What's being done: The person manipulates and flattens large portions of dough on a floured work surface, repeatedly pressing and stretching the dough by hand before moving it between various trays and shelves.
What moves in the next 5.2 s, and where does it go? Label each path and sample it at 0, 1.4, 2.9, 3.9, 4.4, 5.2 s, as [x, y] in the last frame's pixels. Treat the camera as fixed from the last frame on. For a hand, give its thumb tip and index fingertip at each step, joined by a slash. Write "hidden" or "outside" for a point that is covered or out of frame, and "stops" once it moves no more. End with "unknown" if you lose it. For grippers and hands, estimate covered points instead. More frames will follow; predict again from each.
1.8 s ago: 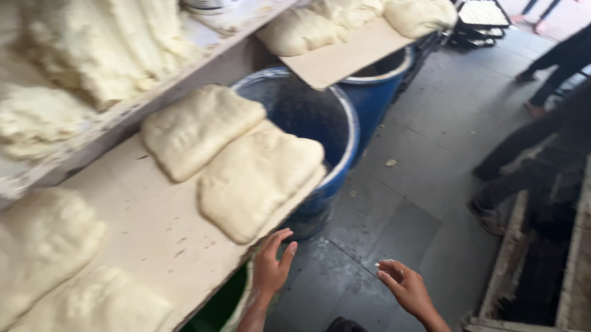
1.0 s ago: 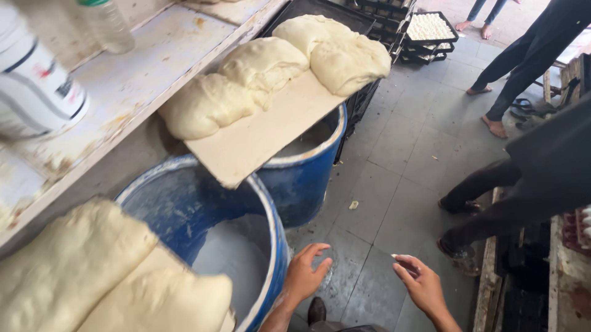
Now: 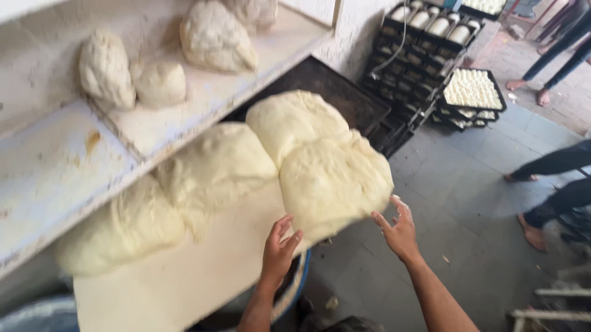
large portion of pale dough: [334, 184] [347, 168] [356, 182] [364, 185] [344, 220] outside
left hand: [298, 230]/[291, 216] [319, 172]/[300, 184] [339, 171]/[325, 172] [345, 169]/[338, 178] [329, 251]/[324, 241] outside
right hand: [375, 213]/[394, 197] [381, 153]/[390, 135] [366, 152]/[369, 135] [371, 162]/[361, 170] [377, 182]/[344, 200] outside

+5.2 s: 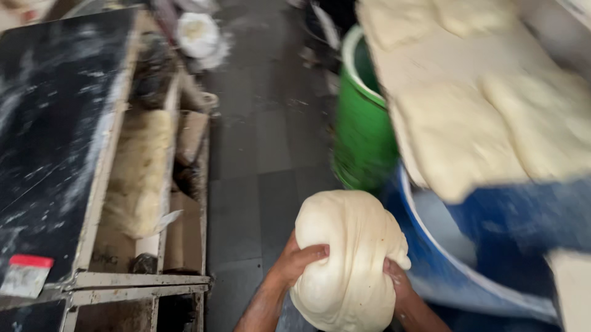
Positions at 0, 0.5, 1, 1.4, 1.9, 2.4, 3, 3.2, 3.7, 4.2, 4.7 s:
large portion of pale dough: [349, 260] [255, 165] [162, 82] [29, 42] [16, 120] [26, 122] [6, 122] outside [1, 123] [32, 140] [0, 121]
left hand: [324, 249]/[319, 218] [240, 182]/[229, 167] [138, 76]/[120, 66] outside outside [38, 127]/[5, 133] [42, 139]/[16, 138] [62, 138]/[29, 137] [22, 177]/[20, 182] [16, 159]/[17, 187] [23, 145]/[3, 157]
right hand: [373, 266]/[354, 243] [274, 159]/[262, 163] [180, 90]/[176, 102] [57, 77]/[28, 64] [23, 121]/[4, 121] [1, 113]/outside outside outside outside outside outside

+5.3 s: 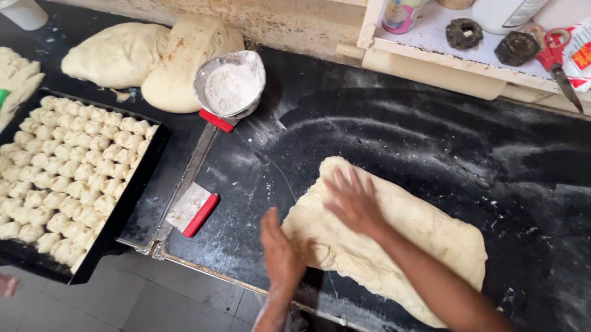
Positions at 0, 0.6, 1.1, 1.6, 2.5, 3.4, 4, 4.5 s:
large portion of pale dough: [383, 240] [376, 220] [467, 244] [513, 302] [552, 315] [536, 299] [499, 274] [497, 268]
left hand: [311, 240]/[277, 212] [339, 274]/[335, 229] [424, 239]/[429, 216] [547, 314]/[567, 269] outside [517, 265]/[532, 243] [435, 263]/[426, 223] [428, 296]/[410, 244]
right hand: [321, 200]/[321, 168] [310, 187]/[307, 169] [435, 291]/[449, 255] outside outside [589, 305]/outside [450, 206]/[448, 193] [398, 196]/[403, 176]

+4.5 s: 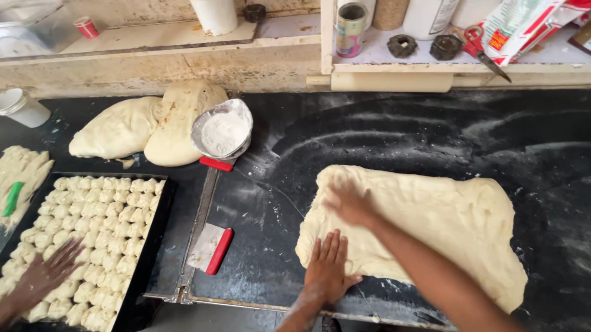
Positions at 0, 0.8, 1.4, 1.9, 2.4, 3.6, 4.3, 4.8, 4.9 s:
large portion of pale dough: [411, 232] [453, 233] [441, 236] [400, 236] stops
left hand: [363, 274]/[341, 234] [393, 272]/[388, 239] [403, 301]/[392, 254] outside outside outside outside outside outside
right hand: [327, 197]/[331, 179] [416, 290]/[423, 251] [483, 315]/[481, 292] outside outside unknown

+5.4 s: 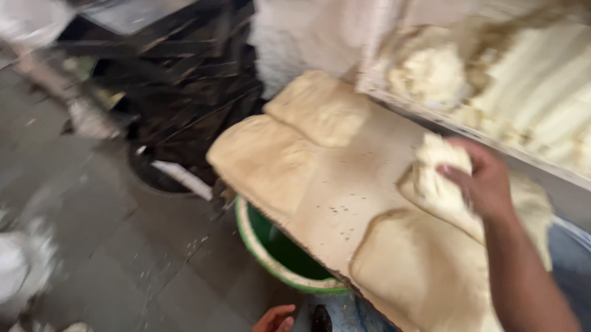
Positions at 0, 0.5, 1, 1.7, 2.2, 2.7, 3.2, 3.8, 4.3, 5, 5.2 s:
lump of pale yellow butter: [441, 173] [288, 295] outside hidden outside outside outside outside hidden hidden hidden
left hand: [291, 311]/[288, 302] outside outside outside outside outside outside outside unknown
right hand: [437, 166]/[444, 144] [310, 264]/[273, 275] outside unknown

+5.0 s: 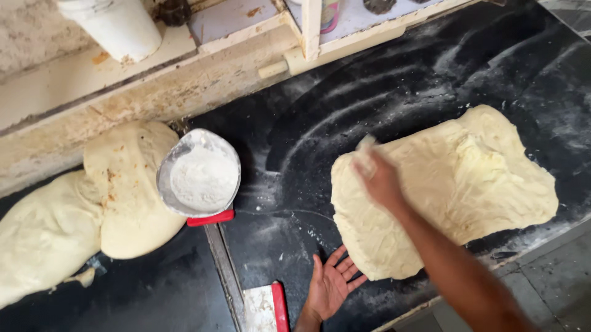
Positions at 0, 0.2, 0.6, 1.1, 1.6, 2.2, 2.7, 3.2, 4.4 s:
left hand: [312, 253]/[348, 244] [313, 251]/[351, 243] [309, 252]/[346, 244] [297, 256]/[331, 249] [300, 267]/[335, 258] [297, 268]/[329, 262] [286, 267]/[323, 259] [295, 269]/[330, 261] [316, 263]/[342, 254]
right hand: [351, 165]/[357, 158] [341, 167]/[347, 163] [354, 171]/[357, 167] [399, 176]/[412, 167] [422, 159]/[443, 150] [374, 185]/[390, 174] [401, 157]/[417, 149] [389, 186]/[403, 177] [363, 230]/[374, 214]

